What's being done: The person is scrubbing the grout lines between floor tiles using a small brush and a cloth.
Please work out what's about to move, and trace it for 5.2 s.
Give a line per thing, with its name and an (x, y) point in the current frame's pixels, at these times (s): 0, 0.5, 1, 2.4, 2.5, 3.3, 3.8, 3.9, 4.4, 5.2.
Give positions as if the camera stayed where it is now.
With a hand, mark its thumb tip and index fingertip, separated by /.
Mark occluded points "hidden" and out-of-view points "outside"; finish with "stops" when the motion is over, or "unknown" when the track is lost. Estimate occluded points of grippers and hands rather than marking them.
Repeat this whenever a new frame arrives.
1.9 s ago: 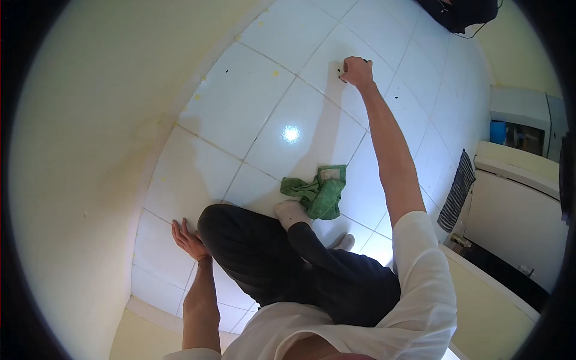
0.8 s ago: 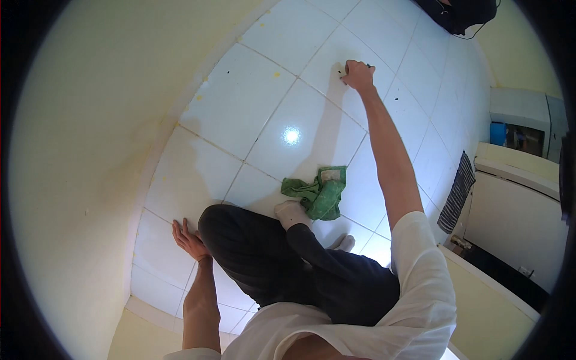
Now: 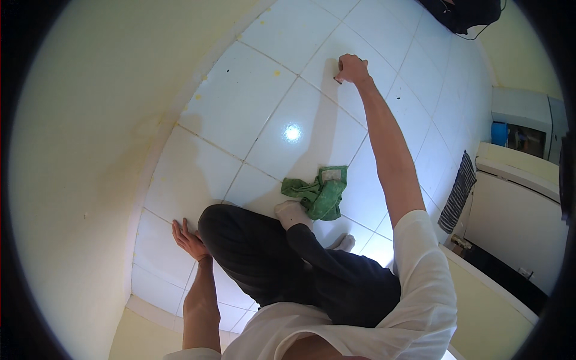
small metal scraper with dark handle: (349, 67) (355, 64) (354, 60) (352, 67) (347, 74) (307, 178) (314, 186) (328, 193) (382, 222) (398, 288)
right hand: (342, 75)/(343, 69) (343, 73)/(346, 67) (342, 76)/(344, 68) (326, 69)/(332, 67) (322, 80)/(328, 77) (305, 169)/(306, 170) (313, 186)/(311, 184) (310, 181)/(311, 182) (378, 225)/(381, 220) (399, 285)/(400, 281)

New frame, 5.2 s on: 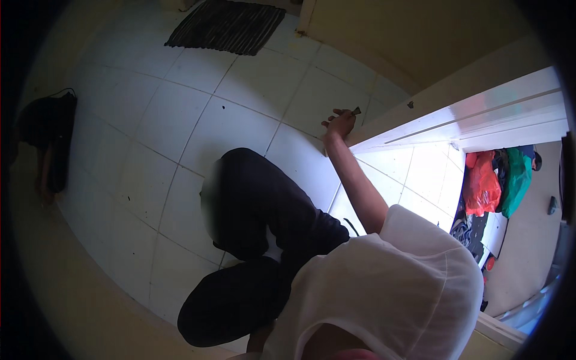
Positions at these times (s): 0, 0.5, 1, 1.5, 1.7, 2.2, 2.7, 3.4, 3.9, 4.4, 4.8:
small metal scraper with dark handle: (354, 112) (355, 125) (306, 161) (344, 215) (361, 213) (362, 209) (348, 211) (316, 215) (344, 210) (358, 209) (368, 197)
green cloth: (209, 196) (209, 196) (209, 196) (209, 196) (209, 196) (209, 196) (209, 196) (209, 196) (209, 196) (197, 197) (202, 157)
white panelled door: (468, 117) (476, 121) (489, 139) (489, 139) (503, 85) (491, 86) (507, 176) (505, 210) (490, 218) stops
left hand: (164, 316)/(155, 318) (150, 309)/(143, 308) (128, 327)/(118, 319) (390, 143)/(377, 87) (425, 135)/(416, 94) (425, 126)/(409, 103) (429, 188)/(434, 158) (419, 266)/(421, 248) (338, 188)/(337, 176) (210, 208)/(201, 211) (189, 194)/(183, 183)
right hand: (348, 111)/(340, 110) (350, 122)/(345, 119) (305, 156)/(299, 169) (341, 221)/(347, 222) (357, 217)/(357, 224) (358, 214)/(360, 221) (358, 218)/(357, 221) (315, 220)/(316, 218) (340, 214)/(342, 218) (356, 213)/(359, 212) (370, 205)/(373, 200)

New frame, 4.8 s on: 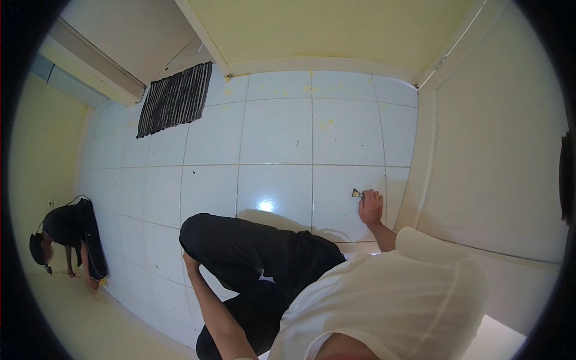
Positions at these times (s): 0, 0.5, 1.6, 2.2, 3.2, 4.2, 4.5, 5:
small metal scraper with dark handle: (359, 194) (359, 199) hidden (370, 203) (382, 172) (379, 165) (381, 166) (368, 153)
green cloth: (197, 218) (170, 146) (283, 143) (281, 146) (282, 138) (277, 132) stops
left hand: (201, 248)/(195, 241) (149, 149)/(146, 137) (278, 146)/(283, 135) (280, 149)/(285, 139) (274, 142)/(275, 130) (292, 177)/(304, 168) (294, 177)/(305, 169) (291, 173)/(300, 163)
right hand: (363, 201)/(364, 195) (362, 205)/(365, 198) (375, 230)/(378, 223) (369, 208)/(374, 206) (379, 169)/(381, 176) (376, 165)/(378, 171) (378, 165)/(380, 171) (367, 155)/(368, 150)

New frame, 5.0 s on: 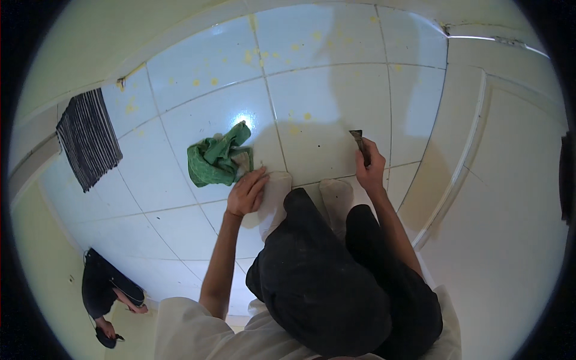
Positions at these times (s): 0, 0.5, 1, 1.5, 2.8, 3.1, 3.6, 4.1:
small metal scraper with dark handle: (361, 145) (356, 131) (319, 148) (314, 146) (312, 129) stops
left hand: (259, 191)/(266, 176) (256, 186)/(261, 173) (256, 179)/(261, 170) stops
right hand: (359, 150)/(361, 139) (354, 136)/(358, 122) (332, 160)/(321, 145) (328, 166)/(317, 146) (315, 129)/(320, 120) (315, 122)/(315, 118) stops

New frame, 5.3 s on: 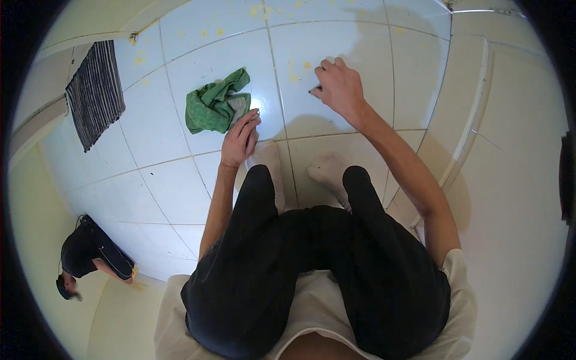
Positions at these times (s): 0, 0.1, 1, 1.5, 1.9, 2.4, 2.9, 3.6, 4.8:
small metal scraper with dark handle: (316, 89) (319, 107) (340, 102) (340, 95) (342, 93) (336, 100) (341, 75) (335, 77) (355, 86)
right hand: (317, 93)/(324, 81) (325, 106)/(328, 93) (342, 103)/(348, 93) (340, 96)/(347, 90) (342, 97)/(350, 91) (334, 100)/(345, 92) (340, 80)/(351, 70) (339, 78)/(343, 69) (351, 87)/(370, 88)

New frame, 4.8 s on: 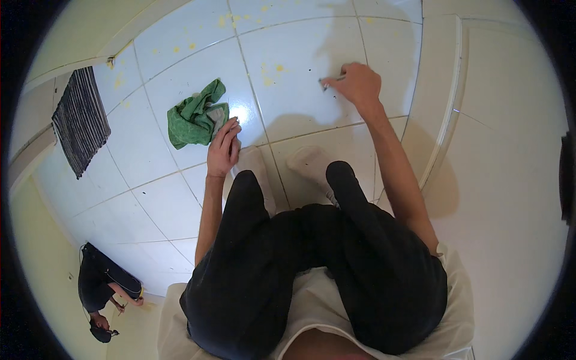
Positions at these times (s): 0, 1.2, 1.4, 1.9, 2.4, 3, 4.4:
small metal scraper with dark handle: (330, 82) (325, 83) (325, 83) (330, 63) (325, 64) (328, 53) (327, 34)
right hand: (327, 83)/(346, 82) (329, 86)/(329, 80) (329, 87)/(329, 80) (325, 68)/(334, 61) (327, 67)/(330, 60) (322, 62)/(327, 54) (324, 36)/(343, 28)

